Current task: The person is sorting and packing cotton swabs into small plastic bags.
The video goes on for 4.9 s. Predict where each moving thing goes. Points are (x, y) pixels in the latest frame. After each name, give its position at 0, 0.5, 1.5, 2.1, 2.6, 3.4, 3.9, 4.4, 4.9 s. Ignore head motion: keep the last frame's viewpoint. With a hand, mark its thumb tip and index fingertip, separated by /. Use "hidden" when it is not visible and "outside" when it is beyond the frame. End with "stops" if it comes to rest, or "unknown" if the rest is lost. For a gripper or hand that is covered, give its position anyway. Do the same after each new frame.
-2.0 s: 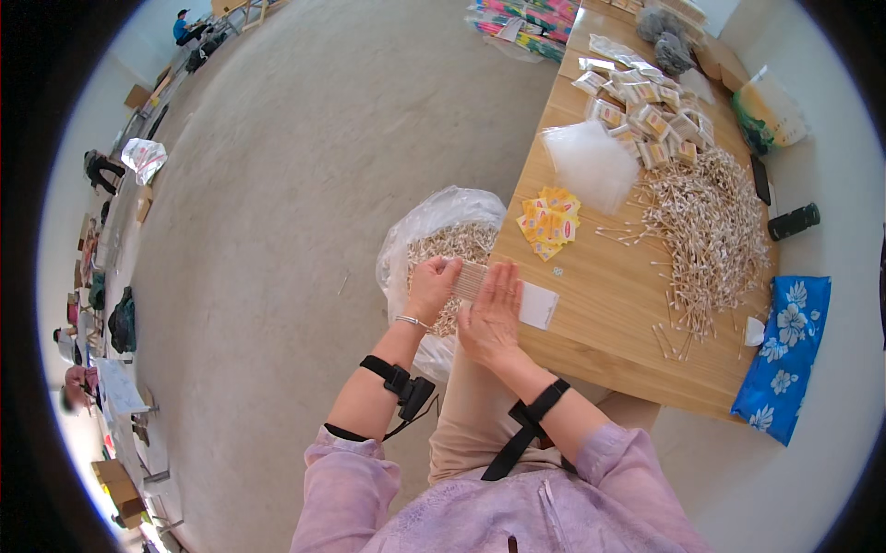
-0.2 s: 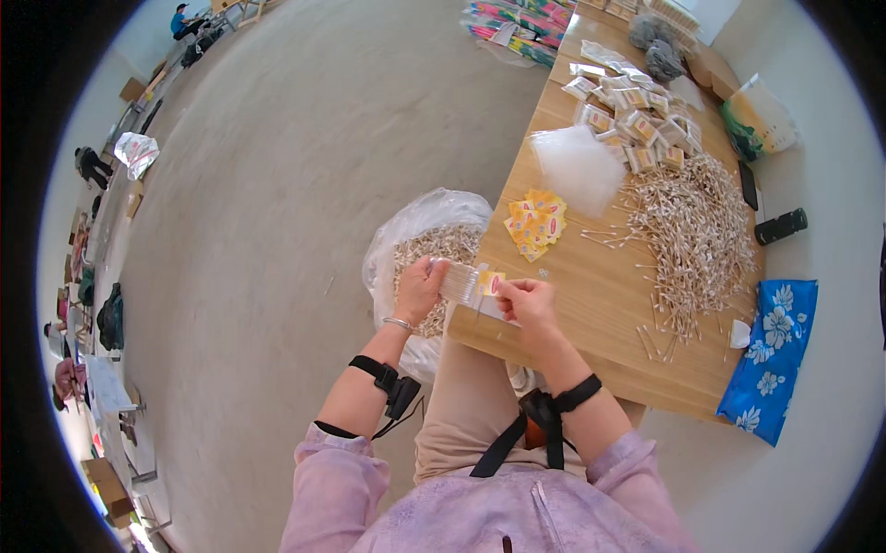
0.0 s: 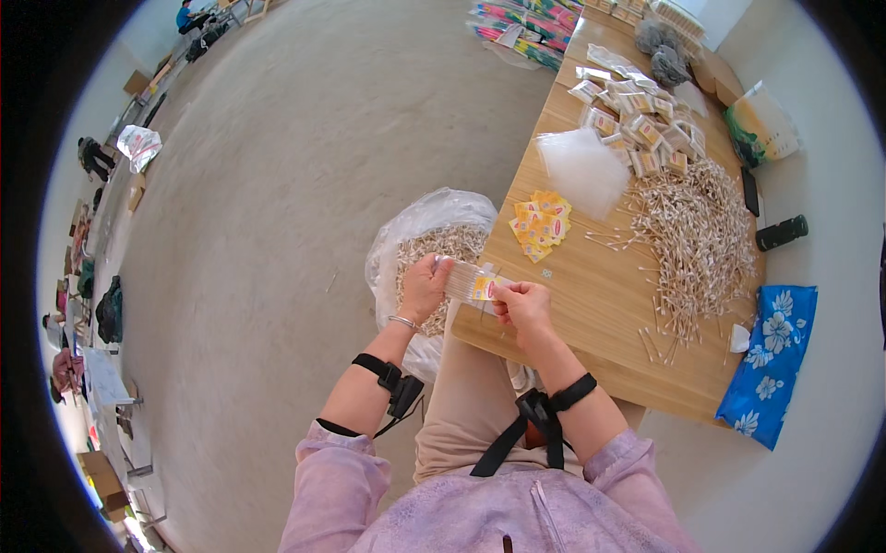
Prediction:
yellow paper label: (483, 286) (467, 281) hidden (459, 278) stops
bunch of cotton swabs: hidden hidden (591, 257) (609, 330) (619, 334) (612, 332) (611, 331) (602, 341) (607, 338)
left hand: (449, 260)/(444, 272) (452, 259)/(445, 273) (483, 275)/(482, 252) (584, 324)/(585, 320) (608, 356)/(623, 322) (601, 372)/(613, 320) (596, 350)/(605, 328) (593, 342)/(595, 336) (595, 337)/(605, 311)
right hand: (492, 283)/(497, 293) (477, 279)/(479, 288) (597, 266)/(593, 257) (626, 342)/(636, 332) (627, 330)/(631, 325) (620, 329)/(632, 324) (626, 331)/(635, 322) (625, 319)/(627, 315) (619, 354)/(626, 340)

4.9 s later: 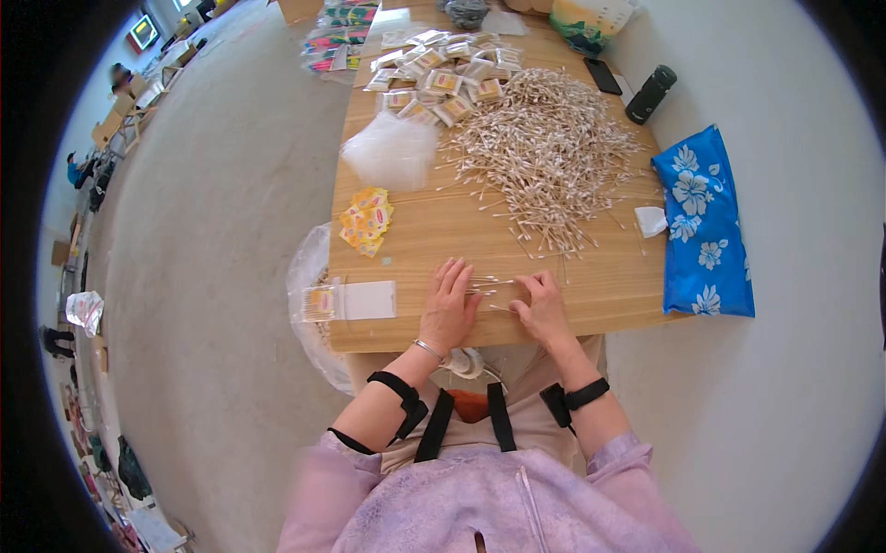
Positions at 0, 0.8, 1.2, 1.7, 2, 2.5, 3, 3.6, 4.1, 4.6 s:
bunch of cotton swabs: (489, 290) (490, 293) (491, 298) (469, 284) (478, 289) (470, 287) (465, 288) (454, 286) (470, 285) (449, 292)
left hand: (475, 295)/(470, 266) (475, 301)/(479, 287) (477, 303)/(482, 293) (459, 284)/(453, 263) (460, 281)/(461, 269) (458, 282)/(461, 270) (439, 277)/(443, 260) (434, 268)/(434, 251) (449, 282)/(455, 264) (419, 276)/(421, 256)
right hand: (512, 299)/(513, 282) (514, 279)/(518, 276) (509, 247)/(514, 241) (475, 278)/(470, 270) (491, 256)/(491, 249) (483, 272)/(477, 269) (476, 280)/(488, 249) (452, 326)/(459, 275) (471, 307)/(488, 262) (446, 323)/(461, 269)

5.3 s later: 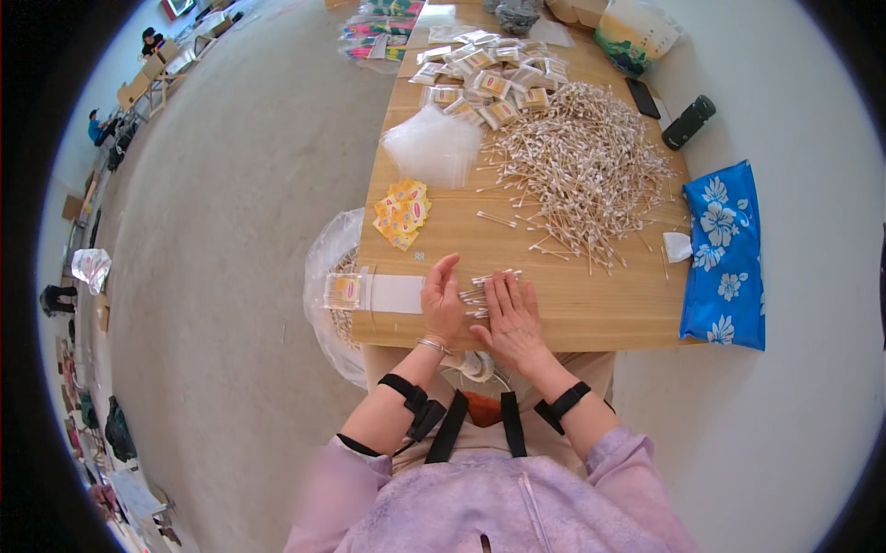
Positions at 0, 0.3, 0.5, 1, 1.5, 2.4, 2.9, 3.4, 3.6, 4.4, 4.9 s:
right hand: (473, 329)/(492, 279) (474, 317)/(493, 268) (476, 323)/(493, 277) (475, 332)/(490, 279) (482, 302)/(494, 254) (492, 278)/(489, 257) (505, 271)/(502, 251) (490, 280)/(505, 250) (465, 316)/(484, 271) (493, 274)/(503, 247) (464, 324)/(489, 270)

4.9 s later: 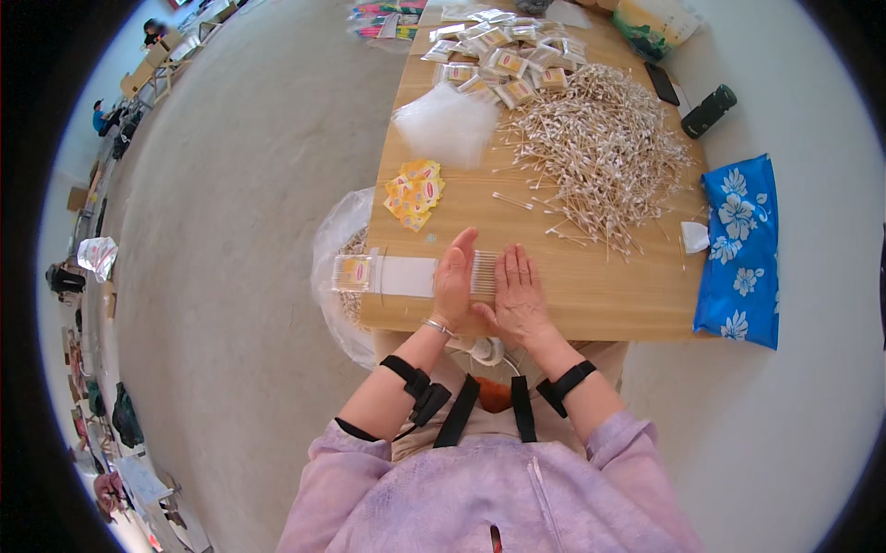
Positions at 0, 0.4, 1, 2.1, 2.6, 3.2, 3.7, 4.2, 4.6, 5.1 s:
bunch of cotton swabs: (485, 274) (482, 273) (482, 271) (482, 270) (483, 270) (484, 271) (482, 278) (477, 285) (463, 286) (409, 278)
left hand: (452, 247)/(468, 231) (486, 329)/(484, 292) (493, 331)/(485, 284) (496, 320)/(485, 273) (493, 311)/(483, 267) (484, 297)/(479, 264) (477, 257)/(475, 247) (460, 264)/(464, 245) (445, 259)/(457, 244) (384, 251)/(399, 237)
right hand: (475, 309)/(502, 253) (475, 309)/(503, 252) (479, 307)/(501, 253) (483, 308)/(501, 254) (485, 305)/(502, 254) (477, 309)/(501, 254) (465, 314)/(501, 254) (467, 312)/(495, 263) (451, 316)/(477, 268) (399, 305)/(424, 257)

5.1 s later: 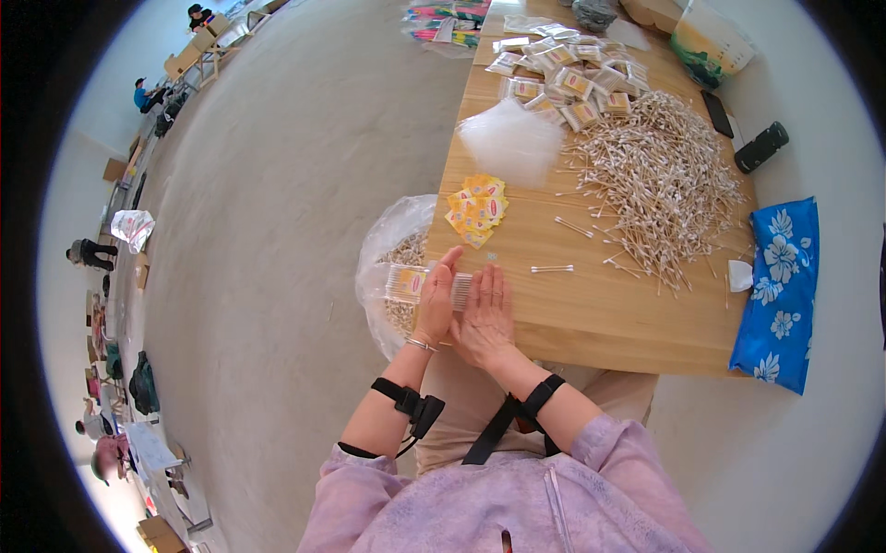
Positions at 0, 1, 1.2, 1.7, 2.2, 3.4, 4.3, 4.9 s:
small clear plastic bag of swabs: (404, 283) (404, 283) (391, 281) (423, 285) (421, 284) (420, 282) (408, 283) (408, 283)
bunch of cotton swabs: (464, 292) (460, 293) (452, 290) (438, 288) (430, 283) (423, 282) hidden hidden
left hand: (443, 263)/(457, 249) (452, 273)/(455, 254) (428, 271)/(419, 245) (406, 265)/(419, 258) (402, 264)/(416, 257) (392, 261)/(399, 252) (564, 311)/(566, 304) (561, 305)/(565, 293)
right hand: (450, 317)/(480, 272) (449, 322)/(474, 274) (446, 321)/(474, 273) (429, 323)/(458, 272) (417, 317)/(445, 268) (460, 262)/(470, 233) (647, 277)/(658, 265) (614, 268)/(618, 256)

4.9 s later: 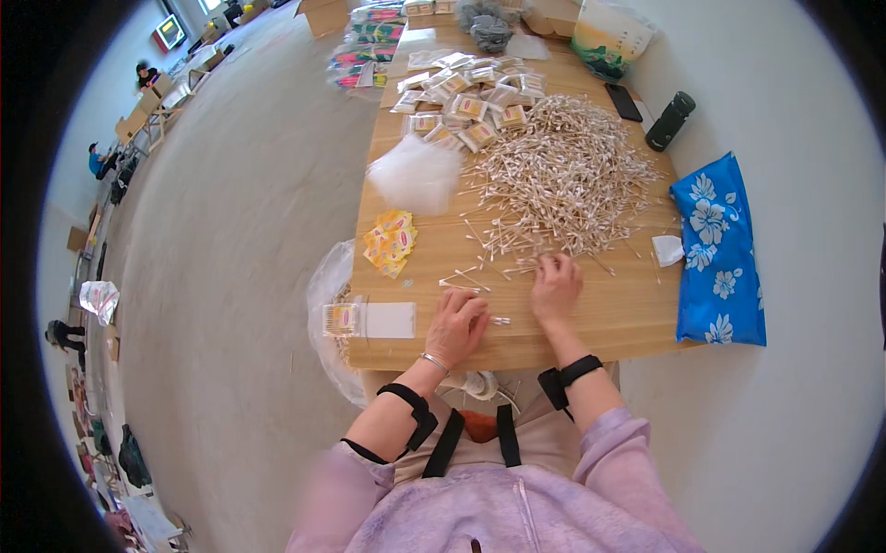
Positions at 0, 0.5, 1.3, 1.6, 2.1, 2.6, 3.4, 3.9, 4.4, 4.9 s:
bunch of cotton swabs: (491, 317) (480, 307) (476, 297) (478, 298) (478, 303) (483, 306) stops
left hand: (484, 317)/(484, 304) (461, 297)/(456, 273) (463, 297)/(459, 278) (465, 298)/(459, 278) (470, 283)/(473, 280) (466, 315)/(456, 300) (481, 320)/(470, 283) (473, 315)/(457, 278) stops
right hand: (532, 272)/(534, 260) (512, 275)/(507, 257) (486, 292)/(490, 288) (486, 291)/(490, 288) (478, 296)/(478, 299) (501, 300)/(499, 304) (498, 256)/(511, 244) (502, 283)/(496, 277) (534, 264)/(534, 249) (507, 283)/(504, 273)

